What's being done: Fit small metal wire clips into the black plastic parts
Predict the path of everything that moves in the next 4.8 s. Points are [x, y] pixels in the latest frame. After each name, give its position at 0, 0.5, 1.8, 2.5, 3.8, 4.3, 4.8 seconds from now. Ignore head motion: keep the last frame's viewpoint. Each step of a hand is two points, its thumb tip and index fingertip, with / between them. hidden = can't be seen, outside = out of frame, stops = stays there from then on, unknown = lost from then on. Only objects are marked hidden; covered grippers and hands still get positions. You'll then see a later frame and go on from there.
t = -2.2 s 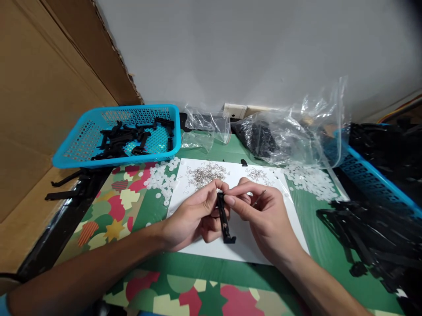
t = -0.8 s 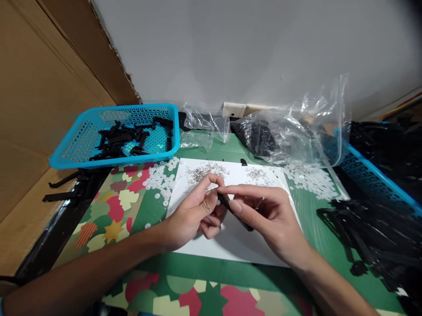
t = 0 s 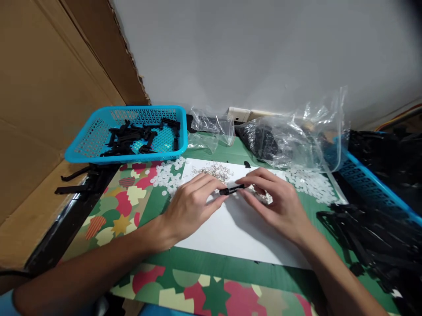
long black plastic part: [232, 190] [231, 195] [229, 197] [223, 167] outside outside outside
left hand: [226, 196]/[226, 191] [223, 201]/[225, 202] [224, 200]/[225, 202] [217, 182]/[214, 174] [221, 199]/[231, 202] [222, 200]/[230, 203] [223, 202]/[232, 202]
right hand: [244, 189]/[236, 186] [238, 177]/[233, 185] [240, 181]/[231, 191] [229, 201]/[227, 205] outside outside outside

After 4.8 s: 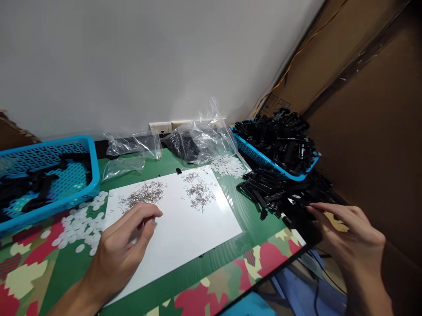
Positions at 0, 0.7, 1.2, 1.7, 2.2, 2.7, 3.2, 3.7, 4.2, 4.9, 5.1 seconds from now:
long black plastic part: [305, 205] [304, 201] [295, 210] [289, 213] [292, 214] hidden hidden hidden hidden hidden hidden
long black plastic part: hidden hidden hidden hidden hidden hidden hidden hidden hidden [102, 187] [152, 198]
thin metal pin tool: hidden hidden hidden hidden hidden [347, 238] hidden hidden hidden [174, 199] [181, 192]
left hand: [153, 221]/[161, 216] [154, 225]/[160, 218] [152, 222]/[160, 217] [152, 221]/[159, 218] [153, 221]/[160, 217] [151, 219]/[161, 216] [36, 175]/[48, 174] [58, 185]/[39, 196] [55, 190]/[38, 195] [107, 185]/[92, 194] [153, 200]/[148, 191]
right hand: [314, 209]/[314, 207] [313, 211]/[310, 204] [295, 217]/[295, 210] [281, 215]/[283, 209] [287, 215]/[288, 212] [334, 224]/[303, 210] [209, 200]/[203, 203] [198, 196]/[191, 194] [193, 190]/[192, 191] [183, 197]/[180, 200] [183, 194]/[180, 195]

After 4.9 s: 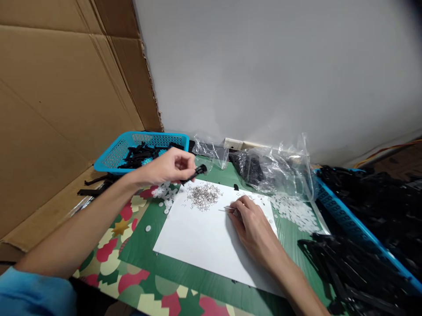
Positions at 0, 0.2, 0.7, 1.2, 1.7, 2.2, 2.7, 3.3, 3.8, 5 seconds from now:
long black plastic part: [194, 174] [217, 198] [212, 200] [212, 212] [210, 208] [210, 209] [223, 218] [227, 221] [227, 223] [226, 225]
thin metal pin tool: [226, 209] [234, 206] [232, 207] [233, 208] [233, 211] [236, 215] [242, 220] [238, 221] stops
left hand: [198, 174]/[188, 175] [218, 201]/[215, 191] [220, 201]/[220, 199] [226, 212]/[227, 214] [223, 206]/[222, 210] [225, 208]/[224, 212] [228, 218]/[229, 193] [232, 227]/[236, 208] [232, 230]/[236, 211] [232, 234]/[232, 214]
right hand: [235, 212]/[231, 213] [235, 210]/[232, 209] [234, 209]/[233, 215] [228, 208]/[228, 211] [227, 212]/[228, 213] [230, 213]/[226, 212] [235, 213]/[232, 213] [238, 214]/[233, 216] [239, 219]/[234, 221] [235, 217]/[232, 218]

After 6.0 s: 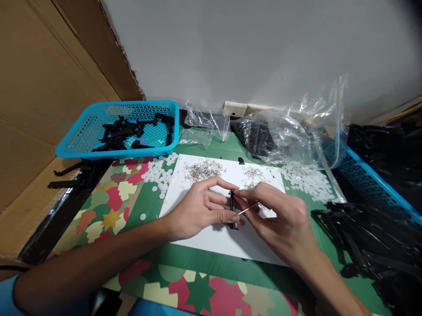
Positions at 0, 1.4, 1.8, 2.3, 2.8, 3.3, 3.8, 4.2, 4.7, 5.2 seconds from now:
long black plastic part: [233, 209] [229, 184] [236, 186] [226, 187] [224, 188] [222, 191] [221, 189] [229, 179] [226, 190] [236, 211]
thin metal pin tool: [247, 210] [251, 216] [251, 199] [239, 192] [225, 185] [234, 180] [235, 181] [269, 157] [247, 164] [232, 168]
left hand: [243, 221]/[236, 194] [226, 182]/[222, 171] [220, 193]/[231, 183] [216, 193]/[221, 194] [216, 194]/[217, 197] [218, 195]/[216, 198] [217, 194]/[214, 200] [216, 188]/[221, 180] [218, 196]/[228, 190] [230, 223]/[240, 218]
right hand: [243, 198]/[238, 200] [250, 198]/[240, 190] [258, 191]/[249, 181] [243, 179]/[234, 181] [227, 176]/[229, 187] [229, 183]/[230, 195] [228, 187]/[225, 200] [287, 163]/[271, 164] [248, 177]/[246, 180] [233, 169]/[226, 167]

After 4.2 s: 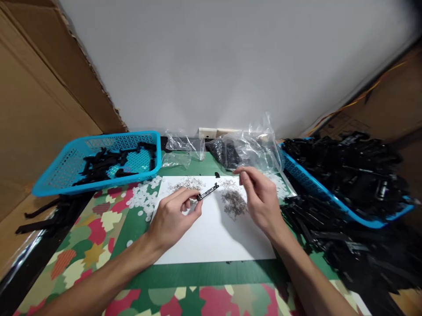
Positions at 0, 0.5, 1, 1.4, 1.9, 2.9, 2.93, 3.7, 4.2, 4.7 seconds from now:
long black plastic part: [207, 192] [205, 202] [214, 218] [212, 211] [201, 200] [193, 207] [193, 208] [193, 207] [193, 207] [201, 200]
thin metal pin tool: [232, 170] [220, 177] [210, 183] [209, 179] [213, 188] [227, 222] [227, 222] [220, 227] [223, 225] hidden
left hand: [198, 202]/[201, 194] [200, 208]/[207, 201] [211, 230]/[218, 223] [210, 227]/[216, 218] [195, 199]/[204, 195] [188, 193]/[198, 201] [188, 193]/[198, 201] [187, 193]/[196, 201] [188, 192]/[197, 201] [197, 209]/[205, 200]
right hand: [244, 173]/[235, 176] [223, 189]/[223, 191] [211, 183]/[206, 183] [206, 182]/[204, 184] [216, 189]/[218, 188] [207, 222]/[208, 226] [206, 222]/[208, 227] [203, 224]/[200, 226] [206, 223]/[205, 228] [219, 195]/[219, 188]

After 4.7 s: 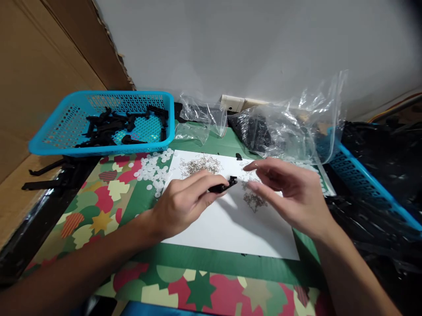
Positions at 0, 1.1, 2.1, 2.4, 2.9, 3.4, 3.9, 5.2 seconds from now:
long black plastic part: [223, 185] [229, 189] [226, 187] [226, 191] [420, 274] [398, 261] [406, 262] hidden
left hand: [217, 195]/[229, 187] [220, 202]/[229, 193] [217, 196]/[228, 187] [221, 196]/[227, 181] [224, 202]/[235, 199] [220, 202]/[229, 196] [220, 203]/[230, 195] [149, 127]/[148, 128]
right hand: [248, 183]/[247, 173] [240, 169]/[239, 174] [257, 170]/[243, 168] [245, 194]/[231, 191] outside/[409, 273] [402, 270]/[386, 258] outside [254, 172]/[250, 175]

